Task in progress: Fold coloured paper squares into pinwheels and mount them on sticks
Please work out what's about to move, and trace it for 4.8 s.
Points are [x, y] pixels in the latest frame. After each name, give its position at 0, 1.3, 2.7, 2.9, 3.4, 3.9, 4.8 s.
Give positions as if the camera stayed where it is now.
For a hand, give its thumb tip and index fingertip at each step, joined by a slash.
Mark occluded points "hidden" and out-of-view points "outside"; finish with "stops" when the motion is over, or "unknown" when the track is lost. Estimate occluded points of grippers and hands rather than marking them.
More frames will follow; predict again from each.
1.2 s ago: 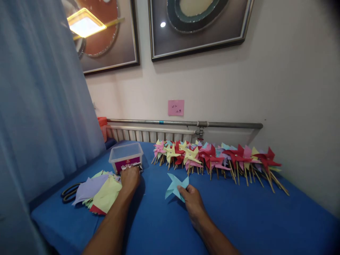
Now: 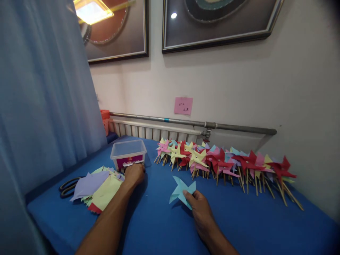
left hand: [141, 172]/[142, 173] [158, 186]/[162, 188] [156, 194]/[159, 194] [156, 194]/[159, 195] [157, 190]/[160, 192] [157, 193]/[159, 194] [180, 192]/[182, 193]

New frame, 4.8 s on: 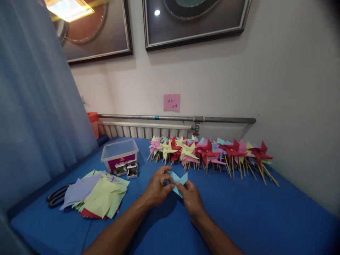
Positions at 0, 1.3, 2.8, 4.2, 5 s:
light blue paper pinwheel: [178, 182] [176, 180] [176, 182] [175, 184] [173, 187]
left hand: [172, 185]/[174, 186] [173, 183]/[168, 173] [176, 183]/[169, 184] [176, 185]/[171, 185] [138, 145]/[140, 146]

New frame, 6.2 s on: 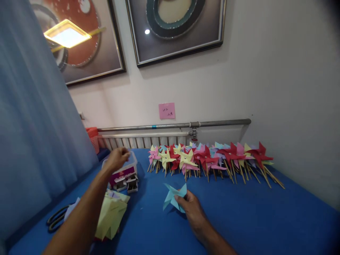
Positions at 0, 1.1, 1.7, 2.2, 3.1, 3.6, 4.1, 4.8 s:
left hand: [131, 156]/[129, 158] [167, 202]/[168, 202] [171, 200]/[169, 203] [171, 200]/[169, 204] [171, 198]/[168, 205] [171, 200]/[168, 205] [173, 199]/[171, 205] [175, 199]/[172, 205]

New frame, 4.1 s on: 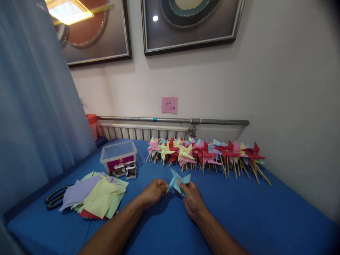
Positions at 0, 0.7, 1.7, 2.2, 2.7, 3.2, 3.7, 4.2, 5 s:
light blue paper pinwheel: [177, 181] [178, 181] [178, 180] [178, 181] [187, 174] [177, 164] [180, 166] [177, 165] [179, 148]
thin wooden stick: [168, 186] [169, 186] [168, 185] [168, 185] [176, 184] [170, 177] [175, 180] [174, 178] [175, 159]
left hand: [171, 186]/[168, 191] [172, 186]/[169, 192] [172, 185]/[170, 190] [172, 185]/[170, 191] [169, 190]/[167, 191] [168, 187]/[166, 189] [174, 189]/[170, 192] [170, 187]/[169, 191] [173, 166]/[173, 168]
right hand: [176, 179]/[177, 179] [176, 179]/[177, 179] [176, 178]/[178, 179] [176, 179]/[177, 179] [185, 175]/[189, 174] [185, 171]/[184, 174] [173, 181]/[173, 186] [172, 181]/[171, 187] [172, 183]/[170, 188]

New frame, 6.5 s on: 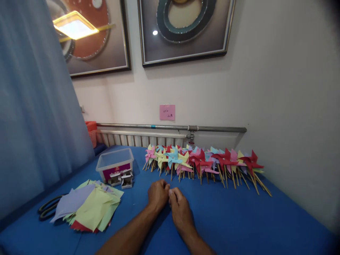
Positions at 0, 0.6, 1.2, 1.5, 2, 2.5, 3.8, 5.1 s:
pale yellow paper square: [93, 208] [93, 208] [93, 208] [93, 208] [93, 208] [93, 208] [97, 204] [172, 194]
left hand: [167, 185]/[168, 188] [166, 194]/[166, 198] [169, 197]/[169, 202] [170, 198]/[170, 202] [170, 198]/[170, 202] [168, 198]/[170, 203] [98, 220]/[99, 209] [168, 186]/[164, 192]
right hand: [170, 188]/[169, 199] [167, 192]/[167, 203] [166, 195]/[163, 189] [166, 196]/[164, 191] [167, 197]/[164, 191] [166, 198]/[163, 191] [150, 219]/[147, 211] [177, 191]/[172, 186]

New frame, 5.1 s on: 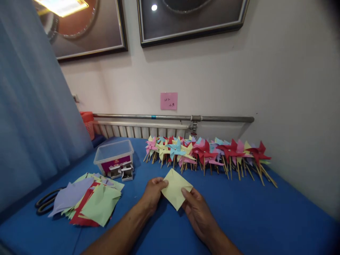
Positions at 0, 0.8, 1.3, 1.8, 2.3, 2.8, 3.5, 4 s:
pale yellow paper square: [176, 188] [179, 192] [181, 193] [184, 192] [178, 194] [176, 191] [175, 191] [173, 191]
left hand: [172, 180]/[167, 185] [169, 183]/[168, 184] [169, 188]/[177, 187] [174, 192]/[179, 192] [175, 189]/[171, 191] [175, 186]/[169, 188] [175, 189]/[168, 190] [173, 187]/[167, 189]
right hand: [182, 186]/[176, 180] [175, 186]/[174, 184] [181, 182]/[175, 186] [178, 185]/[177, 184] [178, 184]/[174, 182] [173, 189]/[173, 185] stops

